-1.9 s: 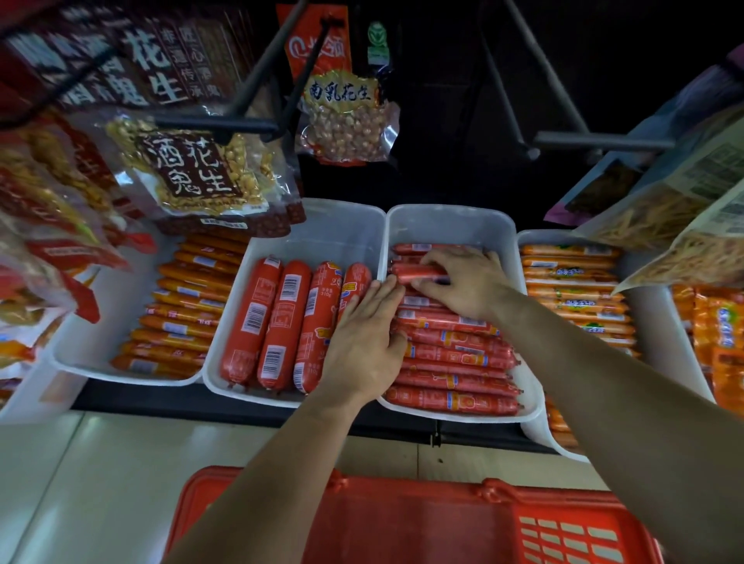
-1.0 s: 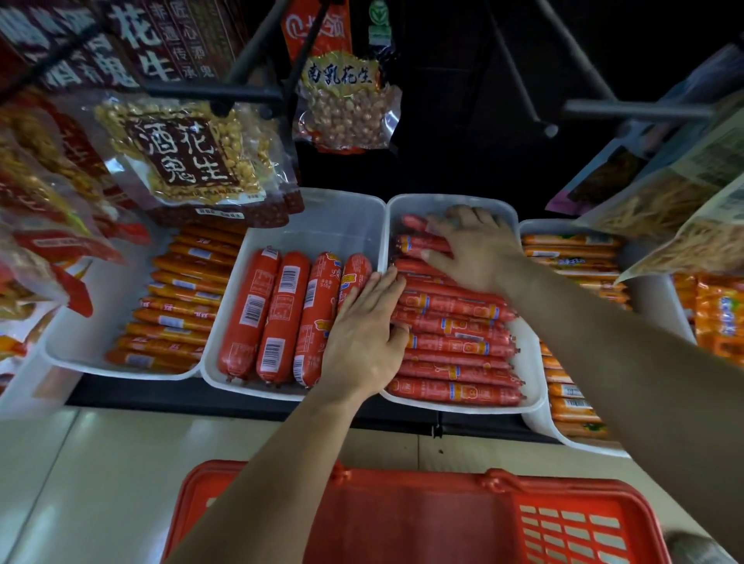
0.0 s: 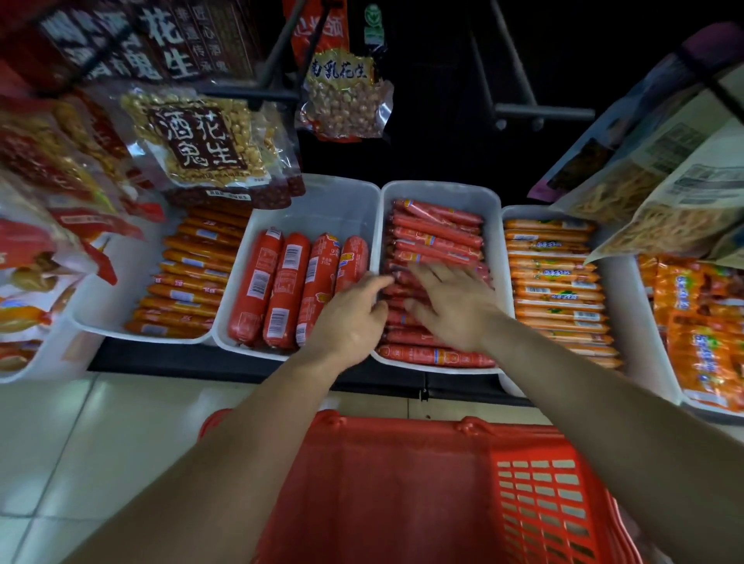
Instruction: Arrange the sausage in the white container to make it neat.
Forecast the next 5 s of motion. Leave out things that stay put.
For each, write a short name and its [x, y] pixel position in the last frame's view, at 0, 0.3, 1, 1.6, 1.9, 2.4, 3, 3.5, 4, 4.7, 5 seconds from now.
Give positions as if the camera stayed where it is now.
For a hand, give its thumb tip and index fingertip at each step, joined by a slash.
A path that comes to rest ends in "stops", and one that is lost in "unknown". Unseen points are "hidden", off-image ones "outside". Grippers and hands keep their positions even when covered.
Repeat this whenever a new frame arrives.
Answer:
left hand: [380, 296]/[392, 270] [371, 334]/[387, 302] [353, 320]/[374, 301] [435, 261]/[401, 246] [438, 268]/[424, 251] [432, 237]/[423, 217] [432, 228]/[409, 203] [421, 237]/[418, 209] [367, 315]/[347, 270] stops
right hand: [405, 300]/[408, 259] [421, 348]/[402, 323] [388, 328]/[386, 296] [449, 279]/[455, 242] [452, 278]/[464, 233] [444, 266]/[456, 225] [441, 265]/[455, 222] [457, 258]/[463, 229] [385, 314]/[385, 284] [381, 344]/[376, 325] [394, 351]/[379, 312]

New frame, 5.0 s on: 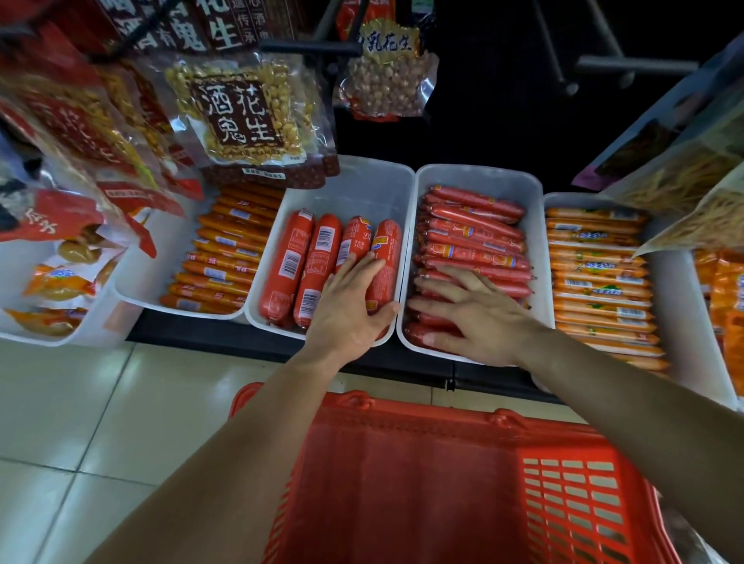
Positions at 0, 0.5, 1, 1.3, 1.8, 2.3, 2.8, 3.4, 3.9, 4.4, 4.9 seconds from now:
left hand: [398, 300]/[381, 253] [399, 301]/[381, 253] [399, 300]/[382, 253] [398, 300]/[385, 254] [474, 253]/[431, 233] [480, 247]/[443, 231] [481, 227]/[438, 205] [474, 218]/[475, 183] [458, 208]/[467, 185] [462, 232]/[461, 199] [465, 237]/[460, 204]
right hand: [424, 338]/[409, 298] [449, 279]/[456, 237] [438, 320]/[445, 256] [448, 304]/[447, 261] [492, 272]/[499, 236] [492, 264]/[505, 217] [484, 257]/[498, 215] [483, 256]/[500, 216] [482, 251]/[497, 213] stops

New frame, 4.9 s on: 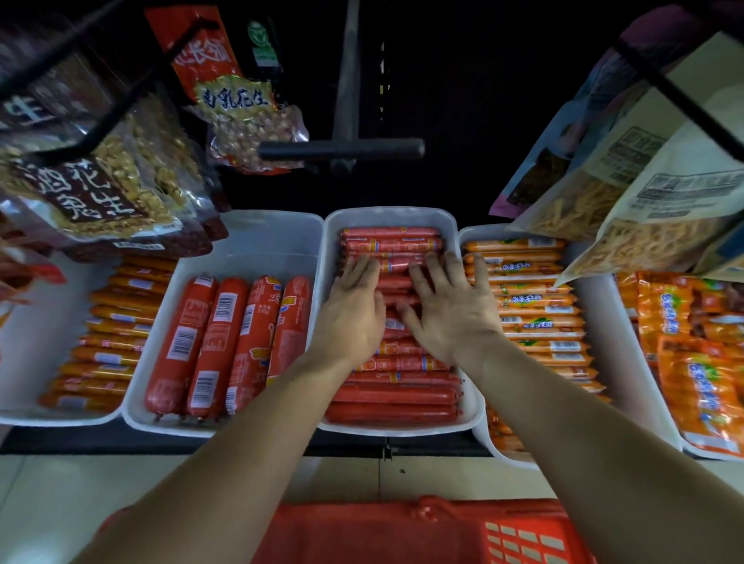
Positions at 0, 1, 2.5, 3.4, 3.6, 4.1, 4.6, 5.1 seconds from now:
left hand: [378, 287]/[371, 251] [368, 304]/[373, 255] [353, 373]/[338, 305] [375, 306]/[339, 274] [377, 303]/[348, 273] [373, 266]/[362, 242] [382, 280]/[370, 234] [370, 350]/[359, 300]
right hand: [400, 298]/[414, 255] [409, 303]/[413, 255] [382, 370]/[383, 307] [399, 332]/[408, 279] [397, 329]/[408, 277] [393, 302]/[405, 245] [397, 290]/[410, 240] [389, 354]/[395, 296]

